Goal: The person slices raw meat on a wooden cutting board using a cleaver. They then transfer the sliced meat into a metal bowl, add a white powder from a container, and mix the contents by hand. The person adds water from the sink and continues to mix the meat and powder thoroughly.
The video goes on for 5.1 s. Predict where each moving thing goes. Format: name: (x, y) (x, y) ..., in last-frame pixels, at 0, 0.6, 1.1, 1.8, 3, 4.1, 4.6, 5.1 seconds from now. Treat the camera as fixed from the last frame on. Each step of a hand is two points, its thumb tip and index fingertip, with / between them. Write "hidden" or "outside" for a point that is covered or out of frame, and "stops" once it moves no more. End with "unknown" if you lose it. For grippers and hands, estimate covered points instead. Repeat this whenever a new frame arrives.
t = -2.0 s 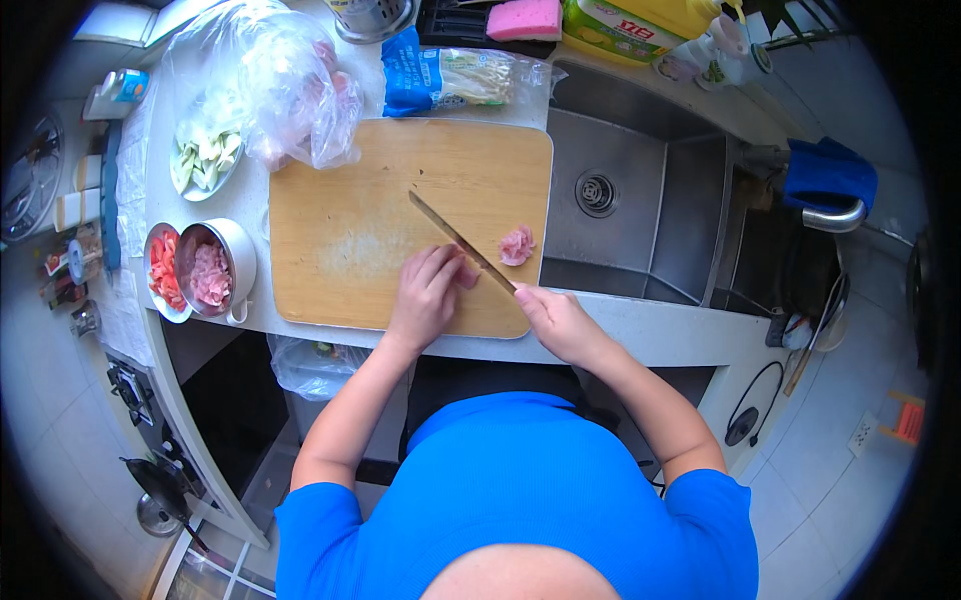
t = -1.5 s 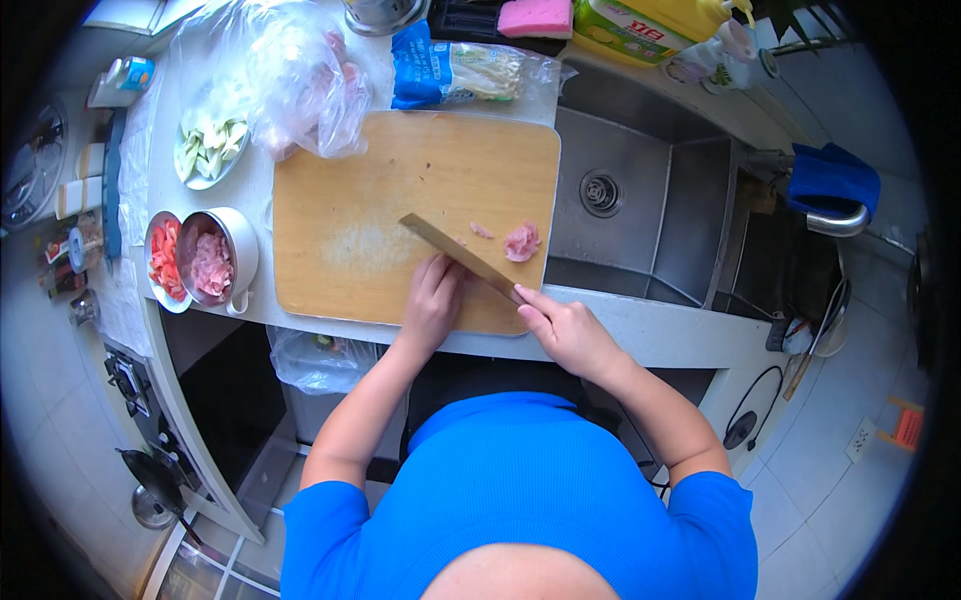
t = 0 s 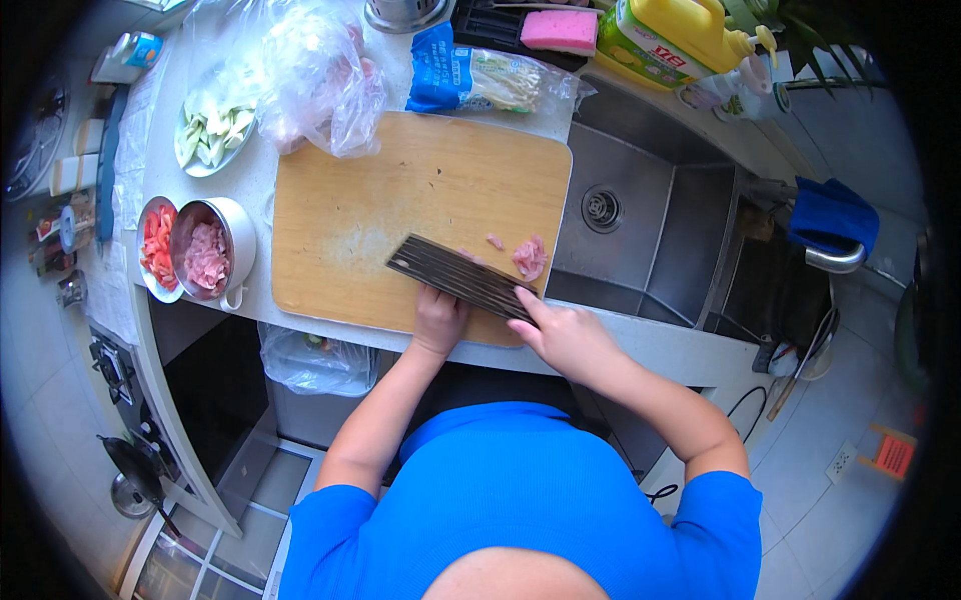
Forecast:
cleaver with black handle: (468, 279) (482, 286) (476, 253) (467, 241) (433, 277) (460, 267) (481, 279) (444, 216)
left hand: (466, 284)/(465, 259) (462, 285)/(465, 265) (469, 289)/(470, 277) (472, 283)/(473, 274) (472, 287)/(472, 268) (478, 284)/(481, 259) (485, 290)/(488, 277) (477, 281)/(480, 269)
right hand: (512, 326)/(523, 292) (529, 334)/(538, 302) (532, 311)/(531, 284) (524, 294)/(521, 272) (485, 313)/(490, 285) (504, 318)/(514, 286) (537, 330)/(539, 301) (497, 265)/(492, 258)

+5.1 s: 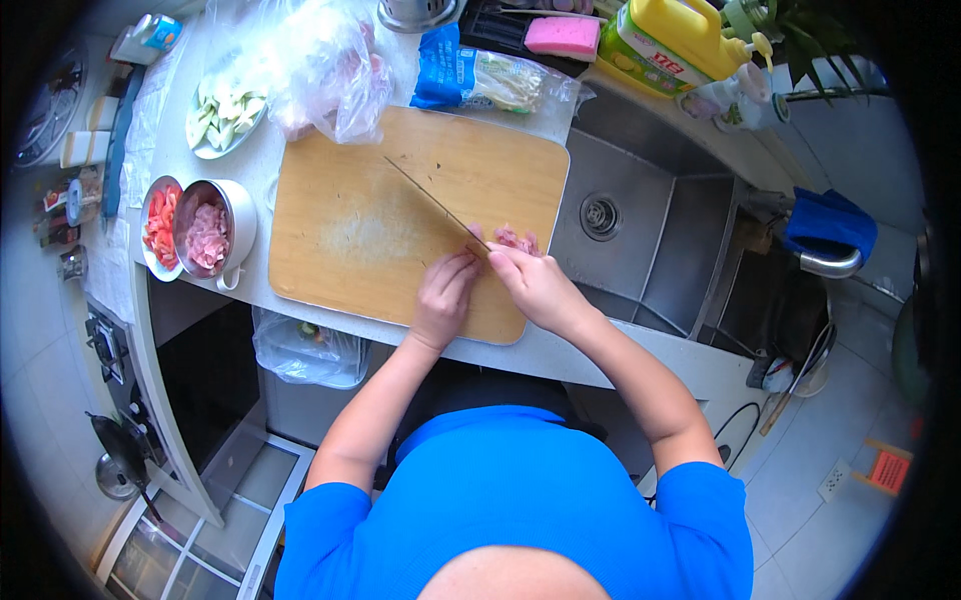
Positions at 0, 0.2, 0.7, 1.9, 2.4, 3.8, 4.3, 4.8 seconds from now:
cleaver with black handle: (441, 208) (463, 245) (474, 267) (456, 223) (425, 249) (462, 236) (454, 267) (473, 248)
right hand: (491, 258)/(487, 253) (520, 299)/(518, 284) (523, 321)/(528, 293) (501, 283)/(502, 264) (479, 298)/(484, 276) (513, 289)/(509, 275) (501, 315)/(503, 293) (529, 303)/(523, 285)

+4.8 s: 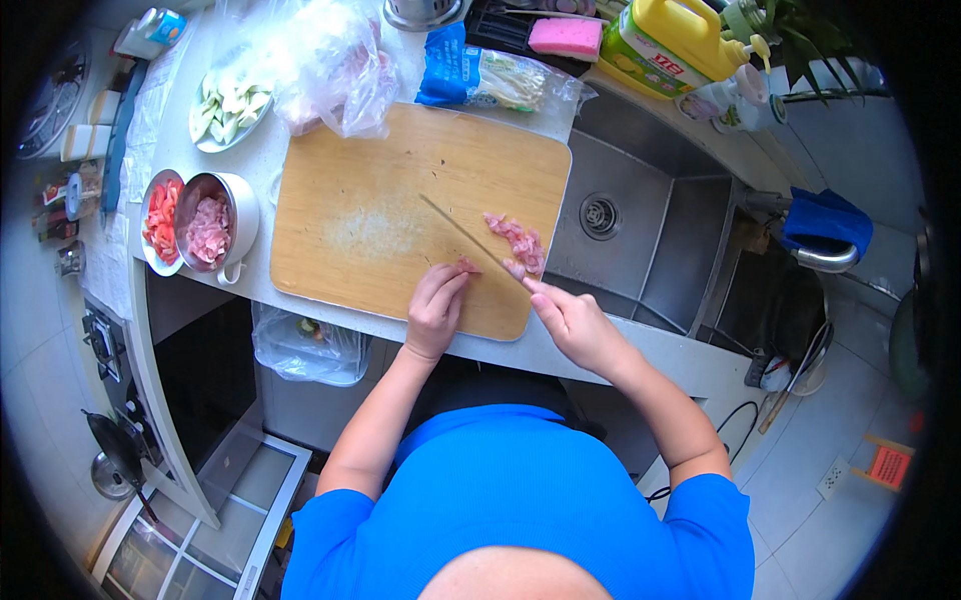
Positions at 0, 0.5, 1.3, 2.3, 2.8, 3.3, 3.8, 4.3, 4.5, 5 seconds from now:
cleaver with black handle: (476, 243) (470, 275) (488, 244) (507, 208) (479, 242) (490, 188) (489, 280) (470, 292) (473, 294) (498, 245)
left hand: (463, 285)/(466, 275) (460, 282)/(465, 268) (463, 278)/(466, 267) (472, 262)/(473, 257) (466, 257)/(464, 253) (485, 253)/(483, 250) (471, 276)/(477, 265) (498, 232)/(498, 226) (475, 225)/(465, 221) (433, 222)/(437, 211)
right hand: (531, 298)/(525, 281) (515, 322)/(517, 300) (533, 300)/(525, 300) (550, 260)/(539, 296) (520, 295)/(514, 297) (516, 250)/(510, 264) (527, 319)/(538, 300) (531, 326)/(534, 318) (532, 336)/(541, 320) (517, 314)/(531, 292)

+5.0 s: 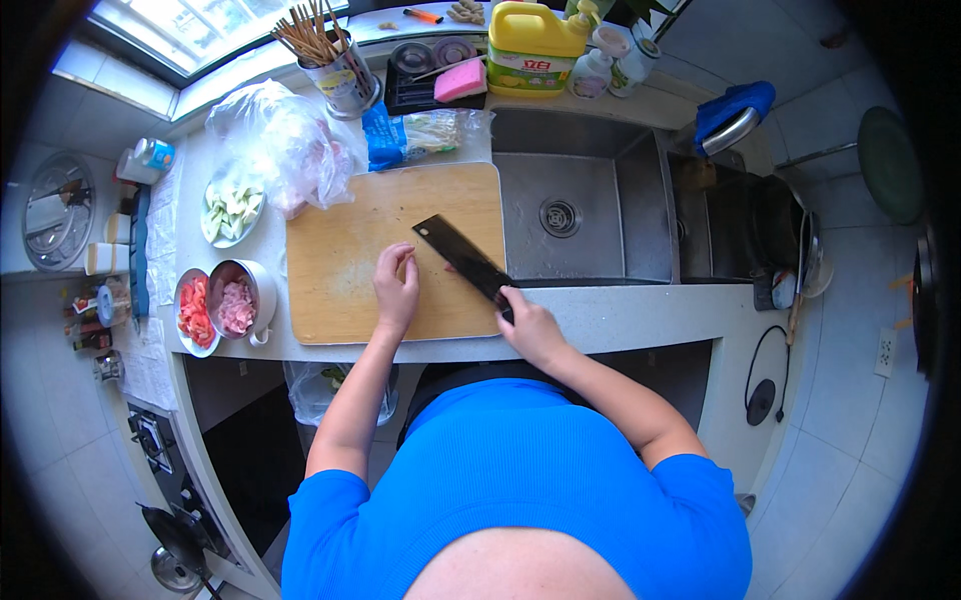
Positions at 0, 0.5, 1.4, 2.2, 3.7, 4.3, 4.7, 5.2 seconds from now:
cleaver with black handle: (464, 259) (473, 248) (507, 239) (484, 268) (272, 266) (254, 261) (285, 242) (483, 163)
pile of raw meat slices: (473, 259) (472, 267) (465, 265) (412, 261) (226, 319) (212, 315) (236, 296) (249, 290)
left hand: (409, 258)/(410, 249) (480, 281)/(460, 238) (469, 271)/(462, 249) (425, 262)/(424, 248) (210, 311)/(215, 301) (242, 288)/(236, 281) (251, 303)/(242, 292) (263, 296)/(247, 275)
right hand: (499, 311)/(505, 289) (505, 308)/(512, 285) (533, 304)/(539, 281) (529, 313)/(521, 283) (299, 280)/(294, 265) (284, 259)/(293, 270) (341, 238)/(342, 256) (560, 212)/(545, 215)

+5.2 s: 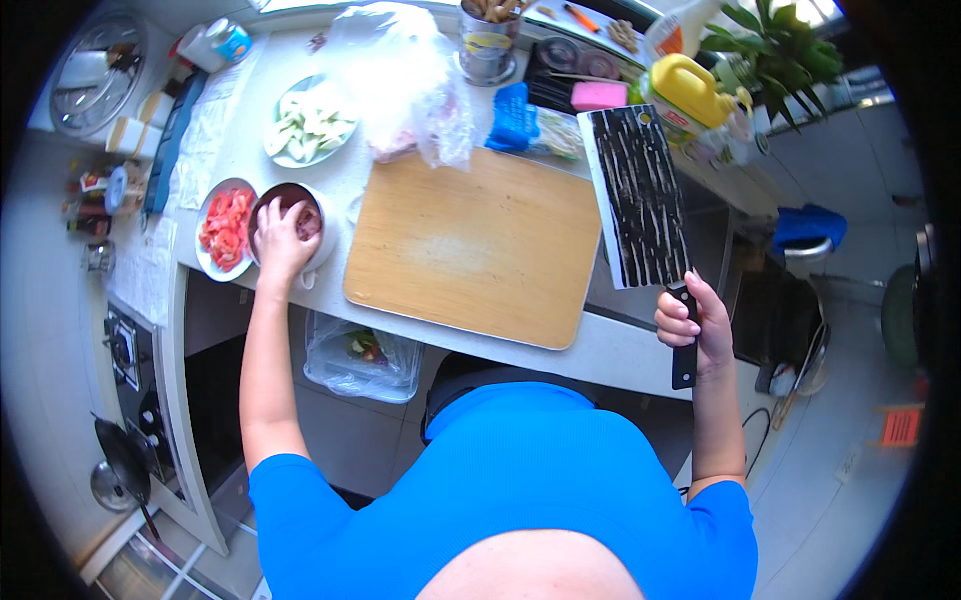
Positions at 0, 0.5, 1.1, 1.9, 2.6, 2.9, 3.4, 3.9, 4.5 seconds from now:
cleaver with black handle: (640, 202) (550, 258) (526, 220) stops
pile of raw meat slices: (300, 222) (297, 228) (286, 240) (286, 240) hidden hidden hidden hidden hidden
metal bowl with white outside and handle: (293, 228) (293, 228) (293, 228) (299, 224) (228, 387) (200, 394) (143, 347) (150, 246) (181, 161)
left hand: (314, 233)/(303, 204) (298, 216)/(294, 200) (260, 273)/(255, 259) (219, 354)/(218, 348) (264, 392)/(258, 378) (223, 414)/(210, 383) (169, 344)/(165, 322) (142, 267)/(145, 256) (152, 186)/(155, 180)
right hand: (687, 275)/(677, 272) (583, 314)/(586, 289) (542, 276)/(539, 270) (311, 269)/(317, 291) (280, 417)/(307, 429) (244, 417)/(268, 426) (177, 372)/(196, 389) (171, 277)/(180, 300) (203, 177)/(211, 195)

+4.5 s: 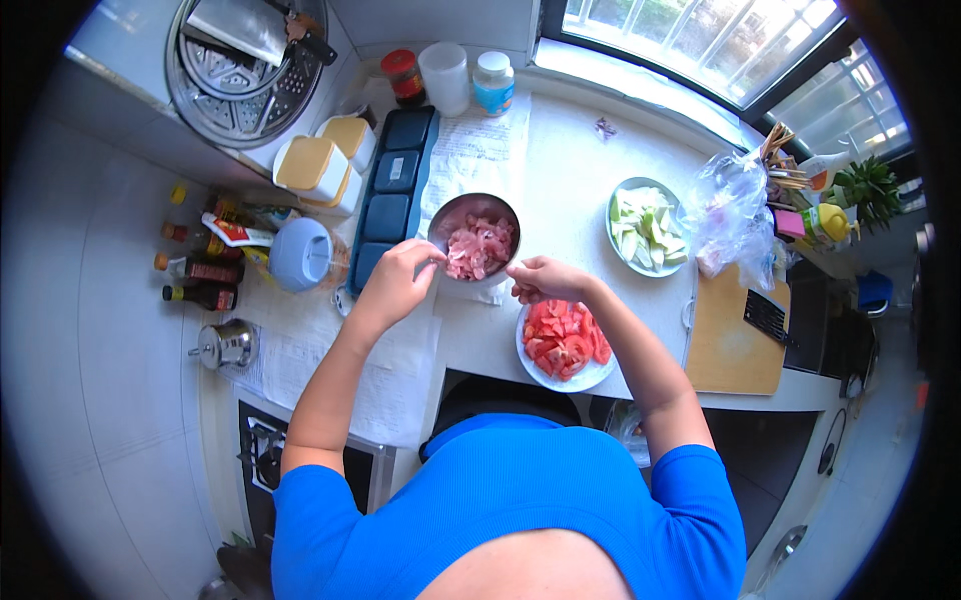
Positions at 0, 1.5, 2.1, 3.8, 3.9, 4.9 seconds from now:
translucent white plastic container: (444, 76) (442, 81) (418, 260) (488, 385) (487, 387) (547, 261)
left hand: (434, 267)/(442, 260) (466, 255)/(468, 244) (373, 168)/(377, 157) (522, 308)/(527, 305) (521, 308)/(527, 304) (500, 267)/(505, 230)
right hand: (506, 265)/(512, 288) (425, 88)/(445, 43) (429, 296)/(443, 195) (643, 363)/(654, 319) (639, 362)/(651, 321) (560, 302)/(579, 234)

